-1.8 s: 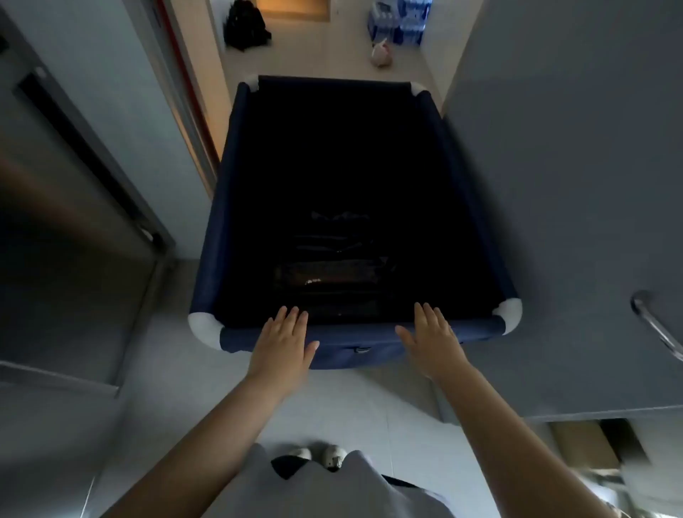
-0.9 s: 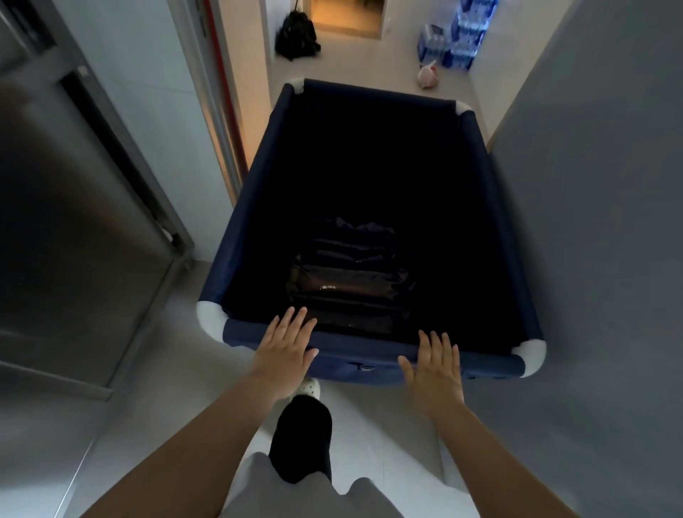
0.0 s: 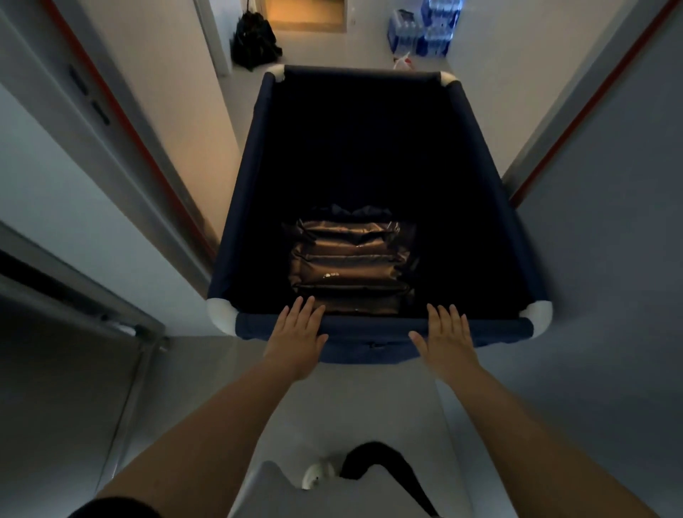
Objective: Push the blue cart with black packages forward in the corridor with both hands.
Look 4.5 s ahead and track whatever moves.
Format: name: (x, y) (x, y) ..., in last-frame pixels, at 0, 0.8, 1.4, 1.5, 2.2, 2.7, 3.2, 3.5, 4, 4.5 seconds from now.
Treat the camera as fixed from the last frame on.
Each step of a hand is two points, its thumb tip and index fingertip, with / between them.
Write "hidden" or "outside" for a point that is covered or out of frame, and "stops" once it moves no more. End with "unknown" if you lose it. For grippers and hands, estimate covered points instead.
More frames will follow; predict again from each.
blue fabric cart: (369, 208) (370, 112) (353, 62) (351, 54) (341, 16) (324, 4) outside outside (306, 5) (327, 26)
left hand: (325, 329)/(319, 299) (328, 200)/(321, 183) (328, 137)/(326, 125) (329, 128)/(326, 116) (333, 76)/(327, 65) (333, 72)/(333, 53) (297, 87)/(308, 69) (305, 84)/(315, 67) (316, 84)/(324, 76) (347, 112)/(360, 97)
right hand: (411, 328)/(431, 301) (397, 199)/(408, 183) (385, 136)/(398, 127) (385, 125)/(396, 119) (378, 69)/(384, 66) (362, 56)/(376, 48) (331, 58)/(348, 49) (334, 62)/(351, 49) (345, 68)/(359, 55) (381, 88)/(395, 72)

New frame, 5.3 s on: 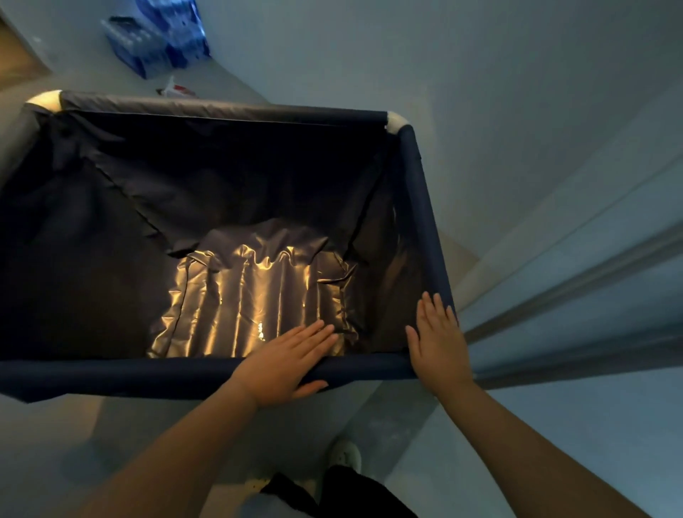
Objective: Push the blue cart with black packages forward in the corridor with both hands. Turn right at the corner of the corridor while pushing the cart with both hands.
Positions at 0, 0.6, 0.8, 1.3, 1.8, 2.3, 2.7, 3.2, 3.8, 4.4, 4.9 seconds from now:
blue fabric cart: (224, 244) (239, 222) (215, 204) (198, 158) (191, 101) (169, 64) (161, 45) (154, 21) (158, 41) (174, 89) (196, 96)
left hand: (327, 380)/(331, 333) (311, 365)/(331, 324) (272, 349)/(295, 309) (121, 242)/(130, 205) (86, 166)/(108, 135) (79, 113)/(103, 88) (86, 85)/(107, 69) (107, 120)/(133, 109) (116, 166)/(142, 151) (142, 216)/(173, 203) (121, 175)/(160, 171)
right hand: (410, 324)/(423, 297) (373, 342)/(385, 318) (327, 341)/(339, 317) (211, 323)/(200, 282) (144, 239)/(148, 202) (104, 120)/(96, 88) (101, 95)/(115, 76) (101, 113)/(131, 110) (123, 153)/(145, 157) (201, 235)/(228, 237) (200, 239)/(227, 252)

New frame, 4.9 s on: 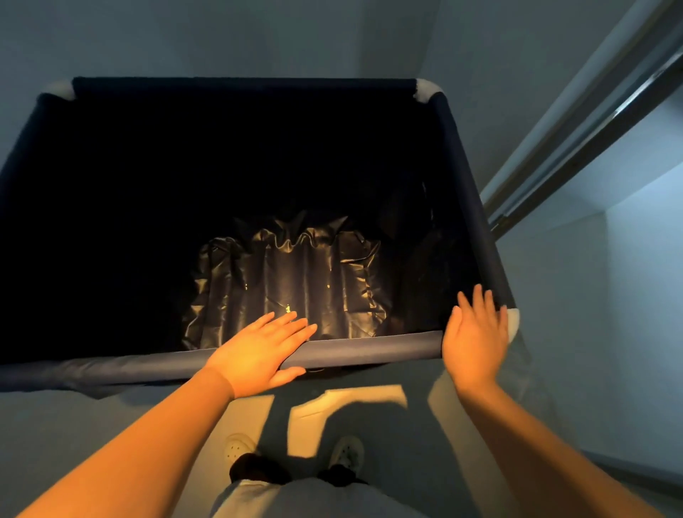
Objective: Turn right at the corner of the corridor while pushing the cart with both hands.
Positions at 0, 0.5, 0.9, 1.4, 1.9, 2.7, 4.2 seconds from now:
blue fabric cart: (251, 224) (213, 215) (187, 202) (158, 191) (102, 174) (33, 273) (6, 286)
left hand: (304, 366)/(312, 321) (272, 350)/(284, 304) (93, 327)/(119, 282) (47, 277)/(74, 253) (11, 258)/(47, 231) (3, 455)/(30, 395) outside
right hand: (459, 309)/(463, 296) (286, 317)/(289, 309) (187, 304)/(201, 304) (110, 258)/(137, 257) (72, 240)/(101, 238) (93, 384)/(132, 361) outside

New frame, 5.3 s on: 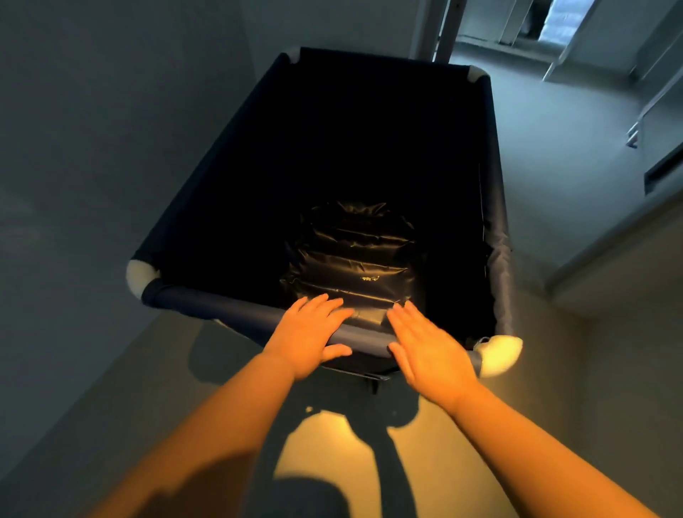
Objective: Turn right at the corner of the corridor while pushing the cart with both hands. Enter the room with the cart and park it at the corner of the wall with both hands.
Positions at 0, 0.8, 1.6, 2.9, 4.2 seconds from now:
blue fabric cart: (347, 208) (297, 223) (231, 372) (231, 354) (372, 228)
left hand: (351, 345)/(351, 303) (290, 361)/(296, 322) outside/(116, 460) outside/(153, 464) (361, 398)/(336, 347)
right hand: (391, 348)/(394, 315) (340, 350)/(348, 328) outside/(310, 503) outside/(202, 503) (390, 358)/(383, 356)

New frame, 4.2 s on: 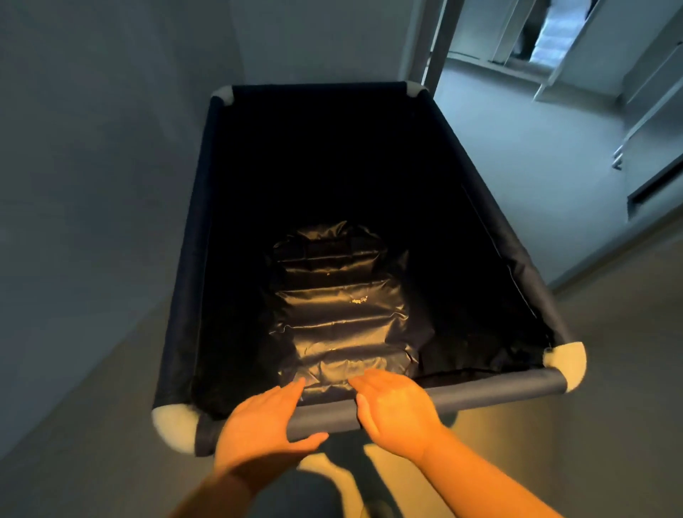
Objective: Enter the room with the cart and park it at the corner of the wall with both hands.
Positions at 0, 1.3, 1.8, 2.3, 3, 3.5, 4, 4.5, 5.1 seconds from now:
blue fabric cart: (347, 256) (223, 195) (209, 183) (193, 188) (221, 266) (289, 303) (322, 297) (297, 258) (221, 222)
left hand: (326, 433)/(306, 376) (267, 350)/(274, 313) (233, 336)/(241, 311) (197, 381)/(191, 349) (346, 515)/(309, 489) (436, 473)/(436, 422) (298, 465)/(264, 407) (285, 401)/(255, 365) (163, 336)/(147, 280)
right hand: (358, 391)/(353, 387) (274, 355)/(293, 324) (243, 310)/(275, 280) (241, 324)/(268, 287) (361, 414)/(372, 356) (470, 395)/(474, 346) (412, 417)/(423, 381) (393, 360)/(402, 333) (237, 324)/(261, 297)

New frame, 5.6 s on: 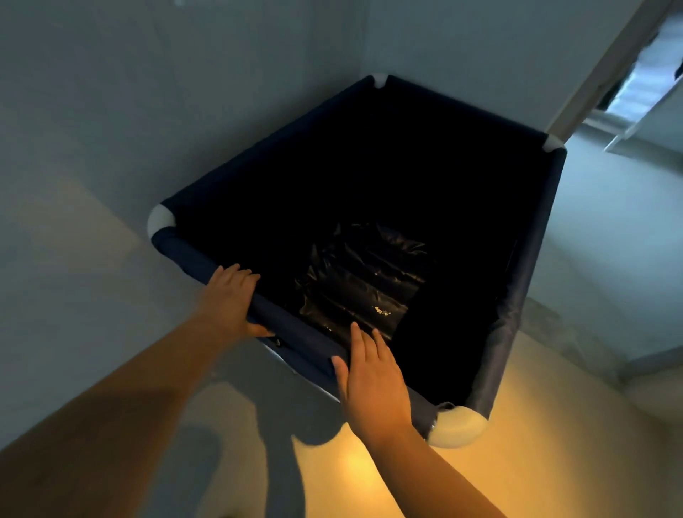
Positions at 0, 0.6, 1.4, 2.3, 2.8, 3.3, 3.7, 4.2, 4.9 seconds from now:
blue fabric cart: (384, 240) (320, 215) (327, 257) (317, 205) (312, 200) (328, 214) (316, 204) (329, 196) (362, 187)
left hand: (278, 328)/(262, 267) (221, 302)/(210, 260) (248, 363)/(223, 310) (213, 282)/(202, 235) (215, 285)/(203, 243) (227, 305)/(211, 260) (212, 284)/(200, 236) (257, 281)/(239, 245) (332, 316)/(302, 286)
right hand: (334, 353)/(357, 319) (270, 322)/(300, 301) (318, 401)/(327, 358) (270, 330)/(275, 287) (259, 322)/(274, 286) (287, 351)/(291, 309) (265, 323)/(266, 280) (274, 314)/(283, 286) (389, 324)/(399, 292)

